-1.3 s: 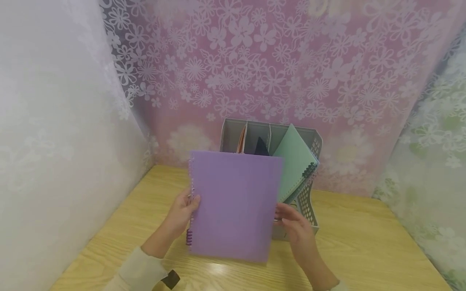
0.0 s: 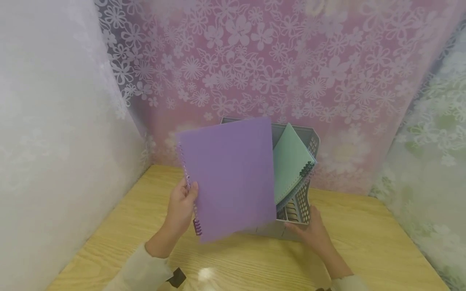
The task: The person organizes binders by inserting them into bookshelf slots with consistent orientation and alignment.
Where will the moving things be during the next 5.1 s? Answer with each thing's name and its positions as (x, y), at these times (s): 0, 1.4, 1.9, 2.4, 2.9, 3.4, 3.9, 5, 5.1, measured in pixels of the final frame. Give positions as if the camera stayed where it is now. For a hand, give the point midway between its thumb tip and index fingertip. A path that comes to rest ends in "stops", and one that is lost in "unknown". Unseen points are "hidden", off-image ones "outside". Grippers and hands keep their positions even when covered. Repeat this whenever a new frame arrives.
purple spiral binder: (229, 178) (236, 156) (249, 146) (261, 144) (273, 142) (277, 146) (280, 155) (283, 162) (285, 164)
left hand: (205, 178) (224, 161) (239, 152) (256, 150) (270, 157) (276, 161) (282, 163) (287, 175) (288, 176)

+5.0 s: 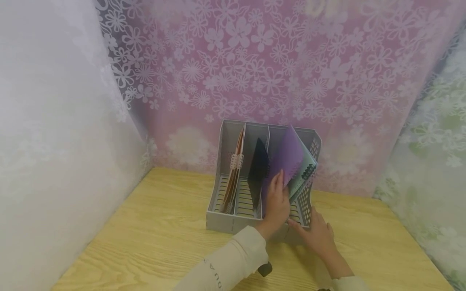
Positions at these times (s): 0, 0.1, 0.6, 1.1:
left hand: (289, 177) (290, 178) (293, 181) (299, 191)

